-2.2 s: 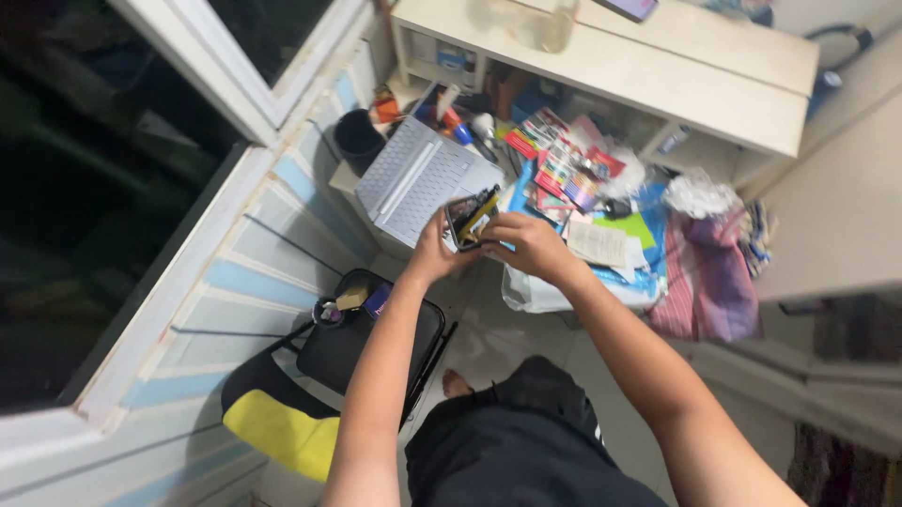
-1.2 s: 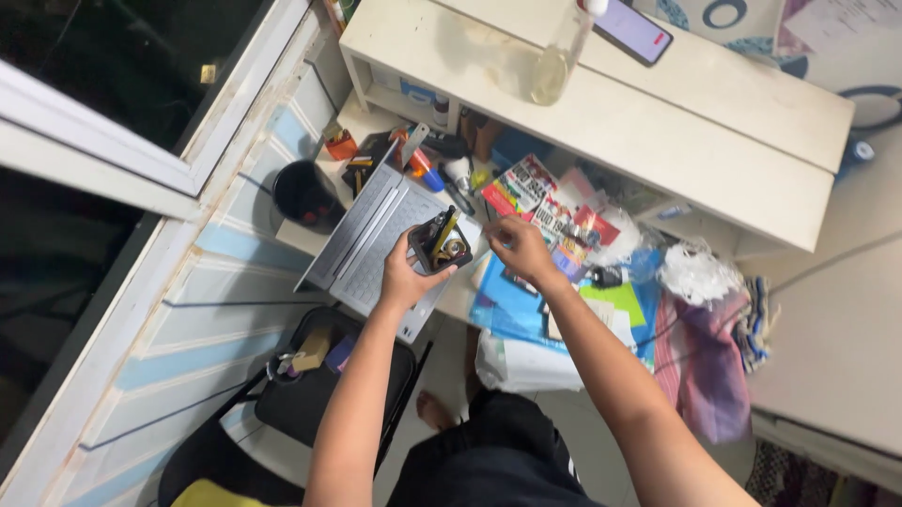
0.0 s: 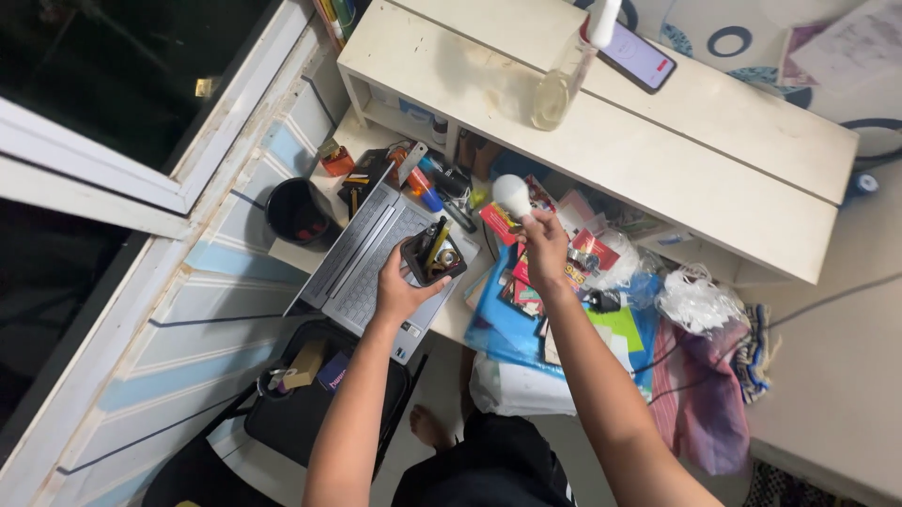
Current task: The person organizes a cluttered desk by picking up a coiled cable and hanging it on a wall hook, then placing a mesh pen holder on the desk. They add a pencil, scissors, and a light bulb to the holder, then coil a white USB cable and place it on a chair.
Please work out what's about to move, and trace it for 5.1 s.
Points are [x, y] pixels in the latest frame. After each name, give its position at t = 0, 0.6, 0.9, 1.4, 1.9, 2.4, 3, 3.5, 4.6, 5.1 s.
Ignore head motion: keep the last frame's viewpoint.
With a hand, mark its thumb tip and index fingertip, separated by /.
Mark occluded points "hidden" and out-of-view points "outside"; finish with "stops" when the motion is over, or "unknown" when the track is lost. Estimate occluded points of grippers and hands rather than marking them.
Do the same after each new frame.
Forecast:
black mesh pen holder: [433, 256] [496, 326] [551, 301] [618, 239] [605, 234] [585, 251] [489, 318] [438, 337] [437, 248] [417, 304]
white light bulb: [513, 197] [649, 332] [705, 289] [680, 189] [675, 180] stops
slim dark blue tool: hidden hidden hidden hidden hidden hidden hidden hidden [451, 208] [449, 275]
left hand: [450, 281]/[418, 240] [506, 361]/[484, 298] [557, 334]/[540, 275] [631, 265]/[606, 210] [618, 258]/[592, 208] [598, 275]/[570, 223] [503, 343]/[470, 293] [453, 360]/[422, 314] [457, 265]/[424, 234] [435, 331]/[394, 291]
right hand: [525, 216]/[530, 210] [616, 349]/[617, 302] [679, 294]/[682, 279] [658, 200]/[679, 179] [649, 197]/[679, 167] [653, 210]/[698, 175] [555, 311]/[561, 287] [492, 335]/[491, 314] [453, 225]/[458, 221] [446, 250]/[449, 251]

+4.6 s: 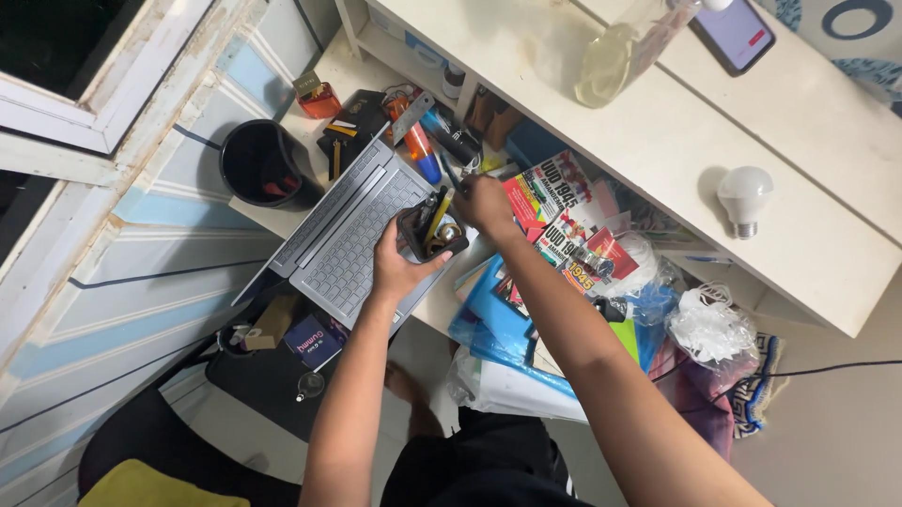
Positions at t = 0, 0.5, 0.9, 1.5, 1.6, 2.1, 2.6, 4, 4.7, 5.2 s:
black mesh pen holder: [431, 231] [399, 306] [240, 416] outside outside outside [230, 402] [218, 394] [312, 427] [501, 419]
slim dark blue tool: [452, 175] [441, 278] [275, 361] outside outside [258, 447] [243, 339] hidden hidden hidden
left hand: [452, 255]/[417, 211] [417, 339]/[373, 287] [277, 432]/[192, 406] outside outside outside [254, 403]/[204, 408] [244, 391]/[197, 398] [344, 455]/[253, 445] [525, 467]/[461, 397]
right hand: [453, 197]/[459, 191] [441, 250]/[445, 248] [307, 386]/[285, 360] outside outside [269, 440]/[275, 431] [235, 342]/[244, 337] [250, 348]/[248, 338] [327, 388]/[319, 379] [526, 408]/[505, 394]

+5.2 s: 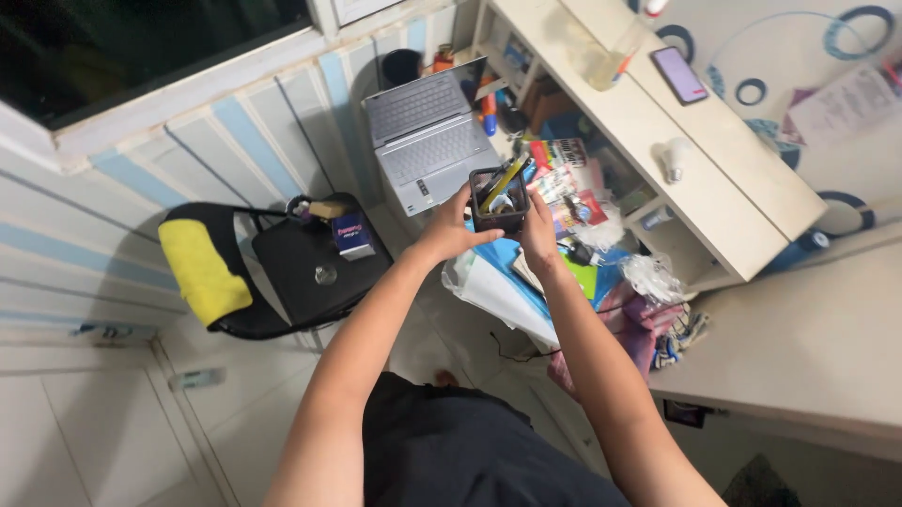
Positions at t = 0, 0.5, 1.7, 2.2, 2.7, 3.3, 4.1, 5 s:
black mesh pen holder: [499, 199] [478, 203] [479, 135] [474, 138] [487, 122] [555, 33] stops
short white USB cable: hidden hidden [515, 138] [524, 126] [535, 112] [561, 109] [506, 93] [478, 201]
left hand: [503, 235]/[480, 177] [475, 236]/[471, 181] [483, 154]/[474, 127] [479, 159]/[469, 128] [492, 145]/[480, 113] [565, 56]/[546, 29] [501, 79]/[503, 87] [477, 174]/[486, 193]
right hand: [518, 188]/[506, 192] [502, 203]/[495, 200] [510, 146]/[516, 145] [511, 147]/[508, 142] [543, 119]/[547, 117] [579, 106]/[576, 105] [519, 124]/[530, 106] [486, 215]/[491, 210]

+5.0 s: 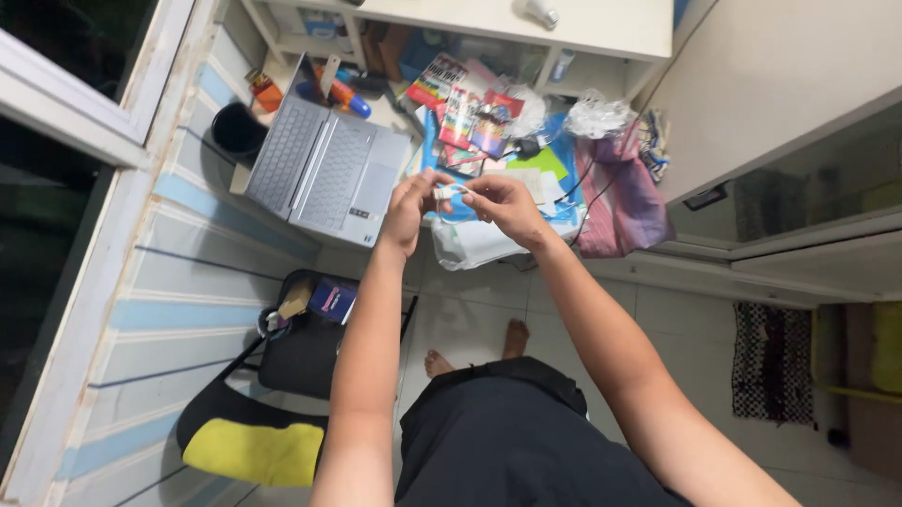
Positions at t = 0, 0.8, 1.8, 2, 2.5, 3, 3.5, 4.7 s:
short white USB cable: [448, 192] [555, 150] [539, 56] [541, 47] [553, 74] [540, 51] [550, 72] [545, 73]
left hand: [430, 172]/[449, 179] [555, 141]/[545, 151] [533, 32]/[538, 40] [542, 38]/[544, 42] [564, 65]/[555, 58] [540, 49]/[540, 28] [550, 80]/[551, 41] [547, 68]/[547, 61]
right hand: [464, 196]/[463, 189] [582, 145]/[574, 137] [559, 48]/[550, 52] [550, 46]/[542, 52] [559, 59]/[553, 74] [550, 42]/[541, 47] [556, 47]/[545, 55] [553, 59]/[547, 58]

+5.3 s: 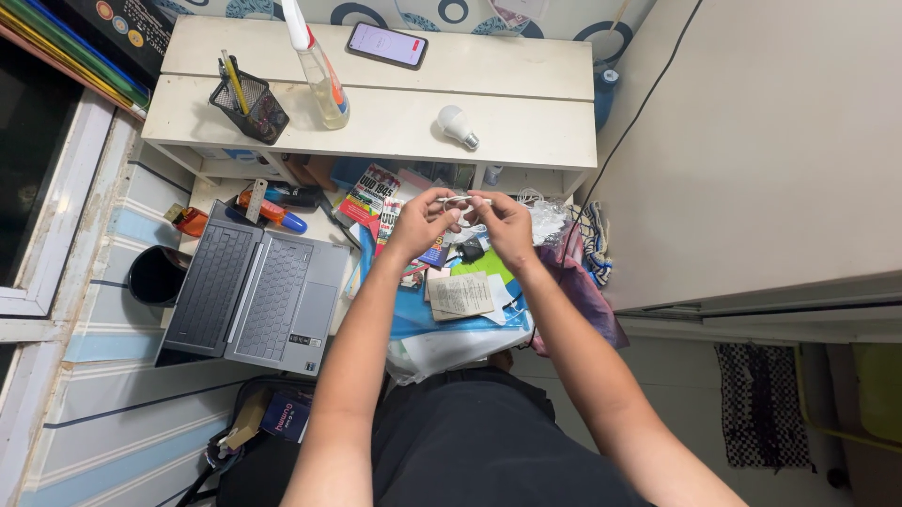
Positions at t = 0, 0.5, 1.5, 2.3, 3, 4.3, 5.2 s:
short white USB cable: [462, 204] [459, 195] [480, 191] [480, 192] [474, 201] [467, 202] [465, 204]
left hand: [457, 217]/[459, 199] [432, 185]/[443, 191] [474, 189]/[470, 181] [475, 190]/[481, 182] [478, 211]/[477, 202] [474, 199]/[471, 203] [452, 211]/[455, 205]
right hand: [473, 199]/[468, 192] [484, 195]/[478, 188] [487, 176]/[494, 175] [491, 184]/[496, 164] [481, 204]/[476, 199] [476, 206]/[475, 196] [481, 208]/[484, 196]

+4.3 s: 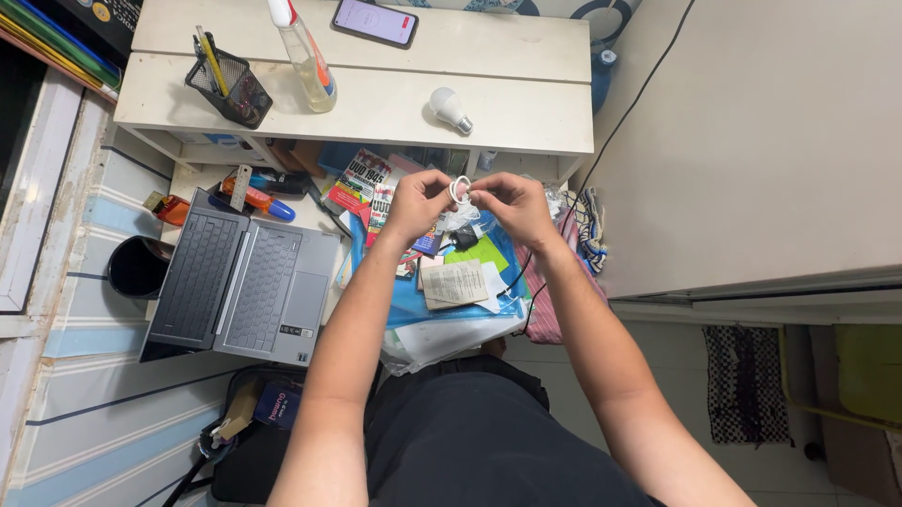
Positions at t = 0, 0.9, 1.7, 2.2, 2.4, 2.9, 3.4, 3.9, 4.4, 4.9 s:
short white USB cable: [461, 190] [459, 192] [402, 196] [395, 195] [407, 198] [433, 172] [461, 173] [356, 246] [187, 441] outside
left hand: [469, 187]/[465, 191] [446, 200]/[449, 194] [397, 195]/[403, 193] [378, 188]/[382, 188] [391, 202]/[397, 197] [427, 182]/[424, 152] [454, 171]/[453, 161] [351, 257]/[340, 250] [176, 453]/[169, 440] outside
right hand: [470, 195]/[470, 184] [476, 196]/[478, 184] [413, 210]/[415, 194] [416, 202]/[413, 188] [417, 208]/[416, 195] [444, 178]/[438, 161] [470, 158]/[444, 160] [370, 240]/[364, 233] [215, 430]/[193, 417] [82, 502]/[89, 483]

